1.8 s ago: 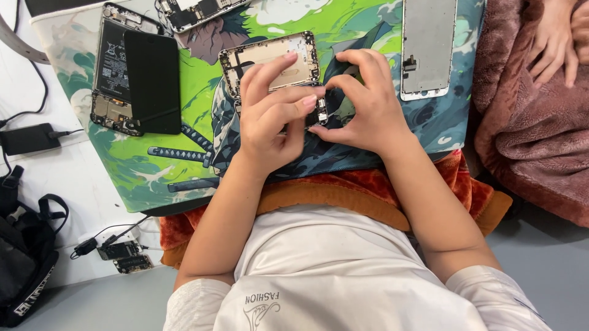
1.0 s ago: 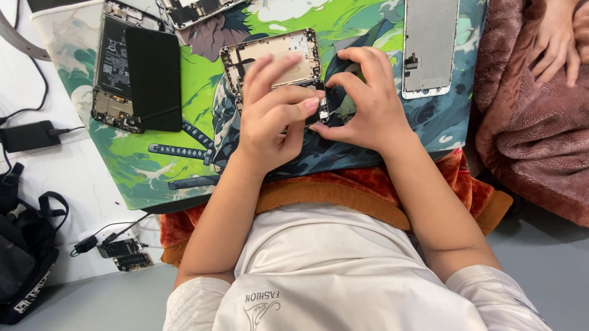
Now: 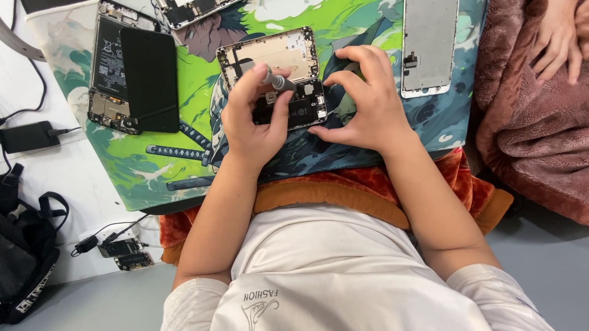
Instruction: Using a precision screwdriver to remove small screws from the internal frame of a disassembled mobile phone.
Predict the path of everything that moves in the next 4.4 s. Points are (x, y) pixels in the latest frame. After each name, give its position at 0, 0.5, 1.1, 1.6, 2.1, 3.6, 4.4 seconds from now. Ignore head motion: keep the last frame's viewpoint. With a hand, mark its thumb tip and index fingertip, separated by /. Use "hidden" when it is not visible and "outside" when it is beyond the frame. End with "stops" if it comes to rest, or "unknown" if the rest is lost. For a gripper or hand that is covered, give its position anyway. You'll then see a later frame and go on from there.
grey precision screwdriver: (278, 82) (293, 87) (297, 92) (300, 95) (295, 92) (298, 94) (287, 88)
left hand: (285, 91)/(264, 69) (295, 95)/(289, 75) (302, 102)/(311, 85) (296, 102)/(297, 88) (294, 97)/(293, 82) (294, 99)/(297, 85) (291, 97)/(281, 79)
right hand: (310, 126)/(329, 84) (305, 125)/(309, 94) (305, 119)/(312, 95) (304, 122)/(309, 94) stops

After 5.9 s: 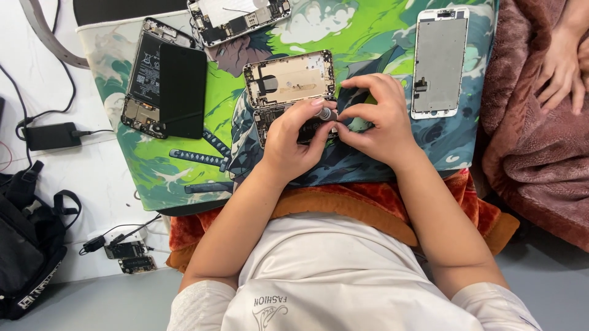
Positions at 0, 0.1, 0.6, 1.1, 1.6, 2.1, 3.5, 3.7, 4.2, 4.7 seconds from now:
left hand: (333, 121)/(323, 100) (335, 122)/(327, 100) (337, 125)/(342, 108) (333, 121)/(324, 101) (329, 117)/(324, 100) (329, 114)/(331, 97) (348, 113)/(359, 119) (355, 114)/(353, 121) (345, 114)/(356, 121) (357, 122)/(361, 107)
right hand: (334, 118)/(340, 119) (334, 118)/(340, 119) (334, 119)/(340, 120) (330, 132)/(341, 109) (328, 135)/(346, 108) (328, 132)/(346, 107) (332, 125)/(347, 108) stops

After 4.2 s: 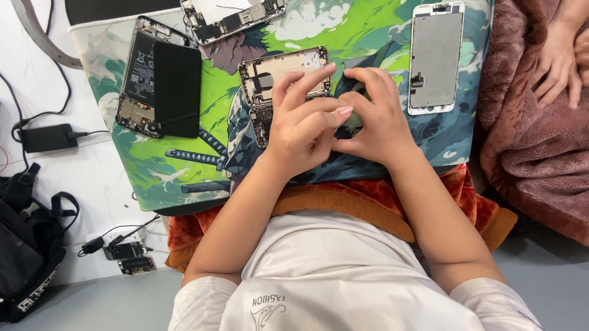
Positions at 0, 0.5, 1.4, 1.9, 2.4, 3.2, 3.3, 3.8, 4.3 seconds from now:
grey precision screwdriver: hidden hidden (270, 75) (267, 71) (255, 74) (261, 66) (263, 65) (264, 67) (269, 70)
left hand: (341, 110)/(351, 117) (352, 118)/(356, 103) (283, 84)/(257, 63) (280, 80)/(252, 60) (271, 81)/(234, 65) (272, 76)/(244, 55) (275, 75)/(248, 56) (279, 77)/(248, 58) (283, 80)/(249, 58)
right hand: (329, 123)/(343, 104) (332, 120)/(343, 102) (317, 133)/(338, 105) (320, 119)/(334, 100) (282, 76)/(290, 77) (312, 67)/(312, 61) (309, 70)/(310, 64) (301, 78)/(307, 68) (303, 77)/(305, 79)

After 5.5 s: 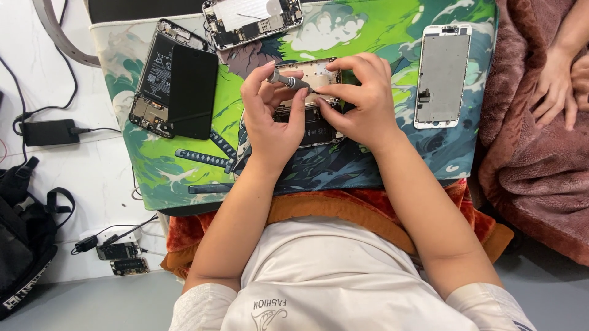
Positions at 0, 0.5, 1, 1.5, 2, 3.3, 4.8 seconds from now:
grey precision screwdriver: (291, 82) (289, 85) (289, 85) (289, 86) (296, 89) (278, 84) hidden
left hand: (303, 92)/(275, 68) (302, 95)/(272, 75) (303, 95)/(275, 74) (302, 95)/(274, 75) (307, 98)/(284, 79) (286, 92)/(251, 72) (355, 135)/(357, 139)
right hand: (315, 95)/(317, 91) (317, 93)/(322, 95) (316, 95)/(320, 87) (316, 93)/(322, 96) (314, 95)/(320, 98) (349, 111)/(350, 92) (344, 129)/(353, 112)

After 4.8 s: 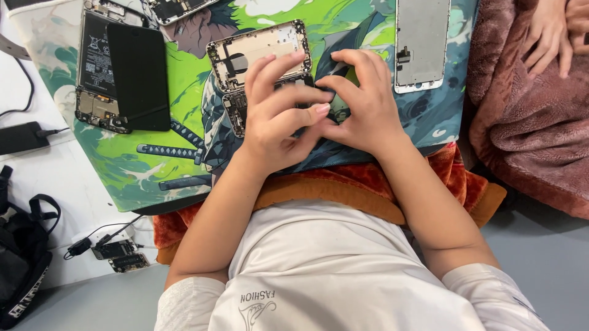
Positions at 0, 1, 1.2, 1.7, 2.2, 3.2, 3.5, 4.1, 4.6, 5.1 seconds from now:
grey precision screwdriver: hidden hidden hidden (233, 43) (238, 57) (267, 79) (269, 82) (269, 81) (272, 78) (287, 92)
left hand: (323, 110)/(325, 115) (333, 116)/(321, 123) (317, 104)/(322, 97) (240, 52)/(207, 32) (248, 64)/(207, 54) (277, 85)/(240, 69) (278, 88)/(245, 71) (278, 85)/(248, 65) (286, 84)/(248, 55) (297, 99)/(276, 70)
right hand: (316, 103)/(323, 83) (317, 104)/(323, 84) (315, 106)/(324, 87) (306, 117)/(320, 84) (304, 93)/(315, 69) (298, 79)/(301, 79) (298, 81)/(301, 82) (297, 83)/(300, 85) (294, 90)/(298, 80) (310, 116)/(322, 87)

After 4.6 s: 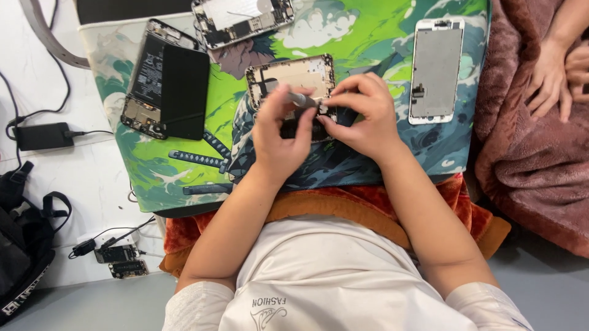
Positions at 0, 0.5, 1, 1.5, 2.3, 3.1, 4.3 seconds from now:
grey precision screwdriver: (303, 100) (314, 114) (328, 119) (339, 135) (316, 112) (279, 85) (306, 102)
left hand: (313, 107)/(285, 80) (322, 120)/(308, 94) (327, 127)/(330, 109) (344, 139)/(344, 145) (316, 119)/(319, 113) (292, 93)/(259, 73) (314, 108)/(291, 84)
right hand: (318, 112)/(323, 104) (329, 136)/(343, 111) (328, 134)/(345, 118) (326, 135)/(344, 118) (326, 136)/(344, 118) (327, 120)/(335, 106) (323, 109)/(326, 111)

